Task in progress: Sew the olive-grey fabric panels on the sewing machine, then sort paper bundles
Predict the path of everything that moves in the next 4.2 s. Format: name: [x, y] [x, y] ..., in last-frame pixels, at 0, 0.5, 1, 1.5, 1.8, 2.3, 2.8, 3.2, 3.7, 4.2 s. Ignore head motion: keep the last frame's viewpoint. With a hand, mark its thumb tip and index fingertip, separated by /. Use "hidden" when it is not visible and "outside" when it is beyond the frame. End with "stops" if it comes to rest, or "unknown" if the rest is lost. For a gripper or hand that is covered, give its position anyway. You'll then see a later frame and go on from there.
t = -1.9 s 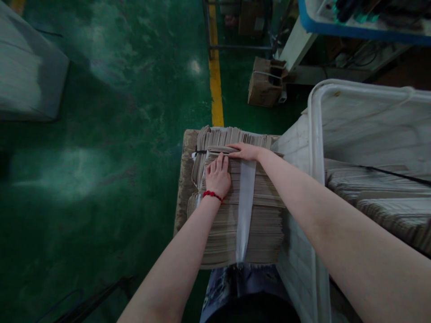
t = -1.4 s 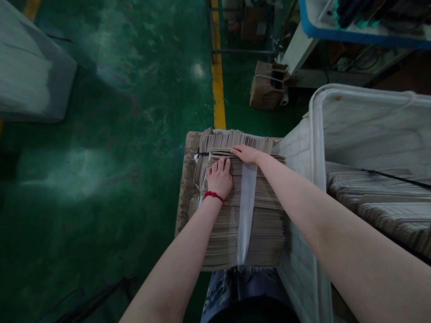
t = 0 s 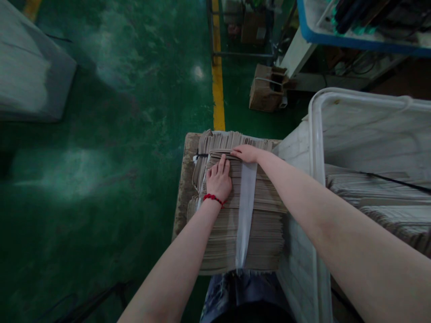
paper bundle tied with white ribbon: [240, 213] [240, 214] [240, 213] [240, 212] [240, 213] [241, 213] [241, 212] [240, 212] [244, 212] [247, 227]
left hand: [228, 176]/[229, 161] [230, 174]/[228, 159] [230, 173]/[229, 157] [230, 172]/[230, 156] [230, 171]/[230, 156] [231, 170]/[232, 153] [230, 170]/[231, 153] [231, 169]/[231, 153] [232, 169]/[233, 153] [242, 179]/[239, 159]
right hand: [229, 154]/[231, 156] [230, 155]/[229, 156] [231, 156]/[229, 153] [232, 155]/[230, 151] [233, 151]/[230, 152] [233, 149]/[232, 153] [233, 152]/[231, 151] [233, 153]/[232, 148] [236, 150]/[232, 150] [263, 253]/[269, 229]

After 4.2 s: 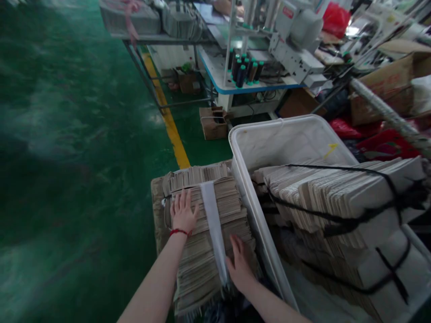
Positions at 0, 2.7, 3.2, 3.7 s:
paper bundle tied with white ribbon: [210, 242] hidden outside outside

